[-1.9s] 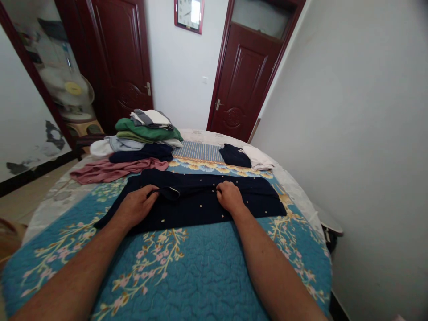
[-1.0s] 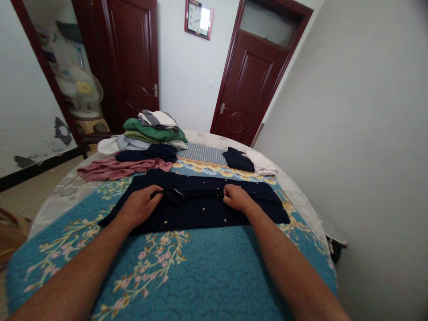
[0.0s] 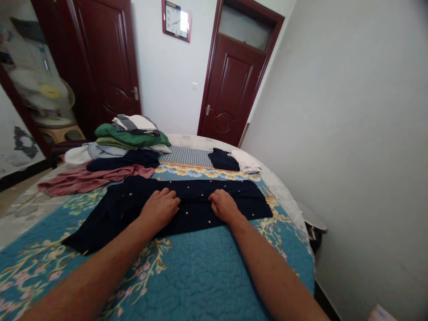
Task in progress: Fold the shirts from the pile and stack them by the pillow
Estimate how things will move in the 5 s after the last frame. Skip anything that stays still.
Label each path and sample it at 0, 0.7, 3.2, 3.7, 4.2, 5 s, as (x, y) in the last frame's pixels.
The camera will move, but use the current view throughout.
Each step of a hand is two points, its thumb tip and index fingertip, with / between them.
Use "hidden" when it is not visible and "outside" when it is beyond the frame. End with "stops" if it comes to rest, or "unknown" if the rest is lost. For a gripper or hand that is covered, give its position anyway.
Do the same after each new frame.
navy shirt with small light dots: (184, 205) (185, 204) (167, 209) (164, 209) (150, 212) (160, 211)
right hand: (213, 202)/(210, 201) (218, 199)/(217, 196) (256, 191)/(257, 194) (243, 180)/(246, 181) (207, 192)/(212, 190) (197, 198)/(202, 196)

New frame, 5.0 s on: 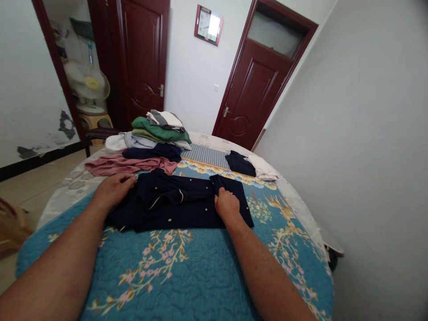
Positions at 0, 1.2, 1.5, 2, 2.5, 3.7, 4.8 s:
navy shirt with small light dots: (182, 202) (184, 200) (183, 200) (182, 200) (184, 200) (162, 200) (164, 202)
left hand: (138, 178)/(135, 180) (232, 230)/(231, 210) (234, 233)/(231, 210) (235, 234)/(231, 210) (229, 237)/(226, 212) (180, 186)/(182, 185) (191, 197)/(194, 185)
right hand: (216, 196)/(221, 194) (231, 200)/(234, 190) (228, 189)/(233, 183) (232, 184)/(235, 179) (243, 205)/(247, 198) (175, 205)/(176, 193) (195, 187)/(201, 182)

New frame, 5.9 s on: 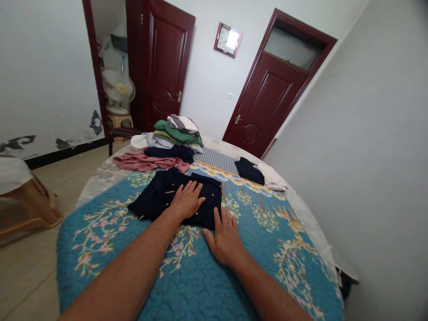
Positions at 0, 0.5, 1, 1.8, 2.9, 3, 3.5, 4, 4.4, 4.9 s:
navy shirt with small light dots: (179, 196) (180, 198) (194, 200) (222, 209) (224, 213) (224, 213) (224, 205) (223, 178) (217, 198) (216, 198)
left hand: (204, 198)/(201, 185) (203, 198)/(201, 185) (212, 211)/(214, 194) (211, 214)/(209, 211) (214, 203)/(203, 200) (216, 205)/(202, 198) (216, 193)/(212, 180) (204, 186)/(209, 176) (192, 214)/(200, 201) (211, 223)/(208, 223)
right hand: (206, 228)/(215, 208) (212, 196)/(215, 187) (227, 200)/(234, 191) unknown

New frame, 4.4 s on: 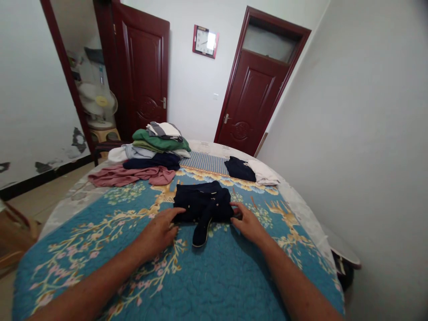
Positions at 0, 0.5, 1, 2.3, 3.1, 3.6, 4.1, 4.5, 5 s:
navy shirt with small light dots: (203, 204) (201, 204) (205, 202) (203, 204) (204, 181) (203, 209) (203, 211) (203, 224) (204, 221)
left hand: (176, 226)/(185, 211) (196, 234)/(194, 234) (190, 198)/(188, 198) (189, 224)/(184, 193) (190, 180)/(188, 170) (191, 198)/(183, 190) (191, 211)/(184, 194) (191, 228)/(186, 207) (182, 218)/(182, 198)
right hand: (234, 221)/(230, 205) (225, 206)/(227, 187) (230, 203)/(228, 193) (225, 222)/(227, 196) (225, 179)/(225, 171) (225, 200)/(223, 196) (229, 212)/(230, 198) (229, 221)/(226, 211) (234, 215)/(233, 203)

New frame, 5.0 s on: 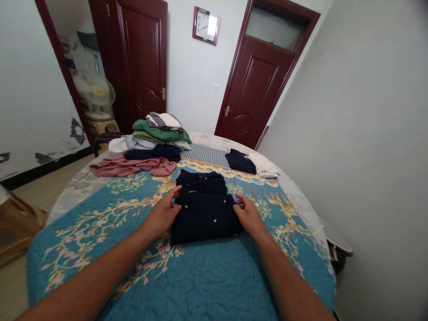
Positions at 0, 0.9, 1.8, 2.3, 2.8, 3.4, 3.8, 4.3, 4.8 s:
left hand: (183, 207)/(184, 188) (194, 190)/(187, 188) (197, 188)/(189, 173) (190, 178)/(190, 180) (189, 175)/(190, 186) (194, 192)/(192, 191) (192, 189)/(190, 187) (196, 189)/(189, 179) (187, 207)/(196, 202)
right hand: (235, 205)/(234, 195) (212, 198)/(209, 193) (206, 215)/(199, 210) (204, 212)/(200, 212) (197, 197)/(200, 198) (193, 199)/(196, 195) (206, 226)/(200, 221) (211, 229)/(204, 228) (212, 224)/(205, 219)

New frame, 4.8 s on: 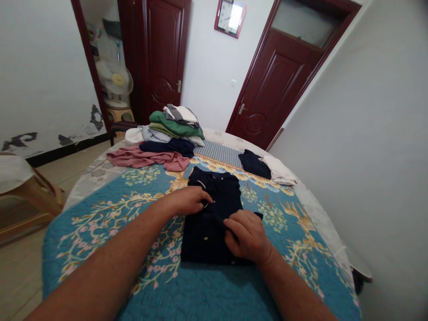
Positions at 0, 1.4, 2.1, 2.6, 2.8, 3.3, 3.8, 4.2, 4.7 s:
navy shirt with small light dots: (214, 218) (214, 214) (216, 214) (214, 214) (217, 204) (216, 200) (218, 200) (222, 197) (220, 197)
left hand: (201, 207)/(210, 203) (193, 215)/(194, 214) (198, 199)/(188, 199) (200, 184)/(196, 169) (204, 176)/(203, 162) (216, 185)/(218, 177) (216, 187)/(211, 174) (218, 199)/(220, 186) (213, 209)/(216, 194)
right hand: (230, 231)/(223, 225) (214, 204)/(208, 201) (229, 181)/(227, 174) unknown

